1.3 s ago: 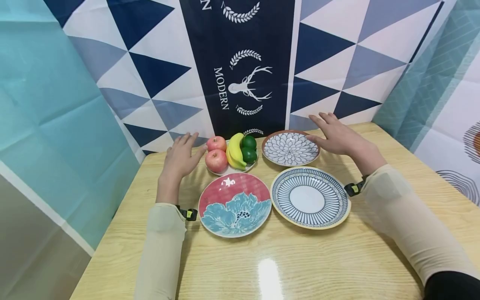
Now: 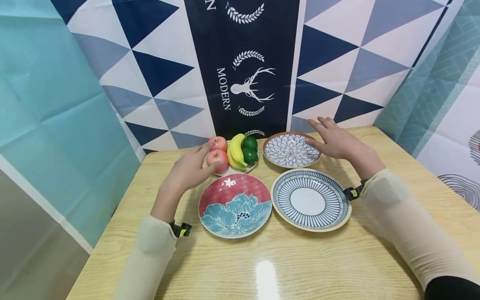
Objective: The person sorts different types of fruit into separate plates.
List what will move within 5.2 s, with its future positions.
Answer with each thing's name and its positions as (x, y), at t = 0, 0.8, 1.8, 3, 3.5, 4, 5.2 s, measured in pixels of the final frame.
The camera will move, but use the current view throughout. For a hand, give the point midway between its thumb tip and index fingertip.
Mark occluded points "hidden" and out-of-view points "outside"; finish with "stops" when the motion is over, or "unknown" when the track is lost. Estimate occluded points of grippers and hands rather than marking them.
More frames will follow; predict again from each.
left hand: (226, 153) (228, 186) stops
right hand: (315, 131) (312, 132) (312, 133) (304, 136) (288, 135) (268, 135) (241, 140)

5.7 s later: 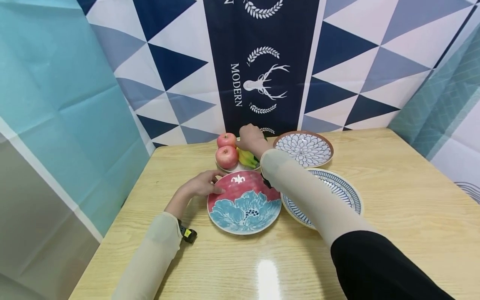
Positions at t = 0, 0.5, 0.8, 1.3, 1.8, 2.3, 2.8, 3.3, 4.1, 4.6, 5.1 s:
yellow banana: (245, 152) (244, 154) (243, 154) (244, 153) (243, 151) (245, 147) (238, 150) (234, 165) (235, 205) (236, 216) (236, 218)
right hand: (248, 143) (249, 144) (248, 144) (248, 143) (248, 140) (249, 140) (241, 146) (240, 163) (239, 206) (238, 217) (240, 222)

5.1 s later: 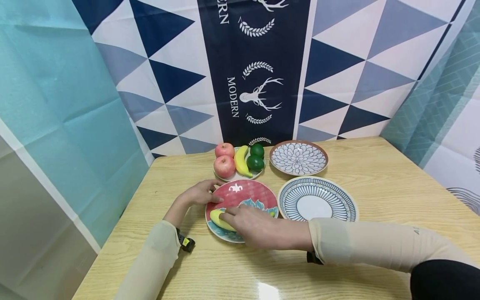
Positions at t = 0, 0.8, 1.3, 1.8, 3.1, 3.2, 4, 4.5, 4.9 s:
right hand: (238, 229) (236, 229) (232, 226) (232, 193) (242, 144) (242, 144) (242, 149) (244, 155) (243, 154)

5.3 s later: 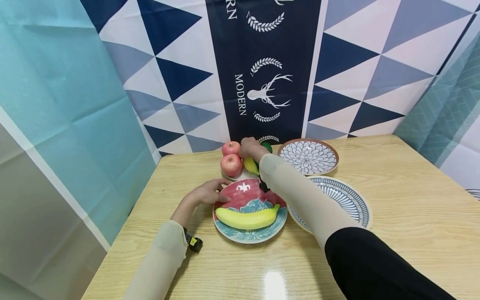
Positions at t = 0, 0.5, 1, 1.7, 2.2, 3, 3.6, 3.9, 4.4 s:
yellow banana: (248, 162) (248, 159) (246, 157) (243, 155) (243, 161) (237, 175) (243, 193) (244, 198) (247, 202)
right hand: (251, 153) (250, 150) (248, 147) (243, 145) (240, 149) (239, 174) (245, 192) (246, 197) (248, 202)

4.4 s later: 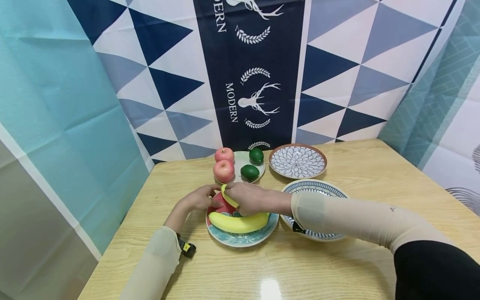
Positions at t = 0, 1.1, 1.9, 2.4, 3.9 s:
right hand: (240, 205) (234, 197) (242, 170) (260, 155) (288, 141)

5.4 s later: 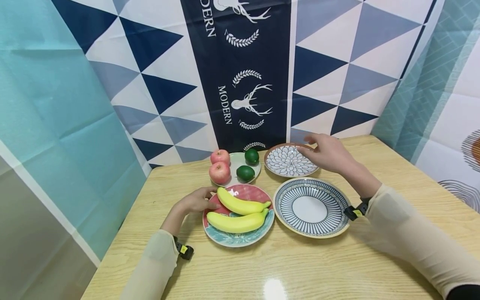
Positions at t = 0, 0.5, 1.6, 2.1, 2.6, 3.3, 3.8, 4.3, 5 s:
right hand: (309, 146) (320, 159) (323, 183) (323, 185) stops

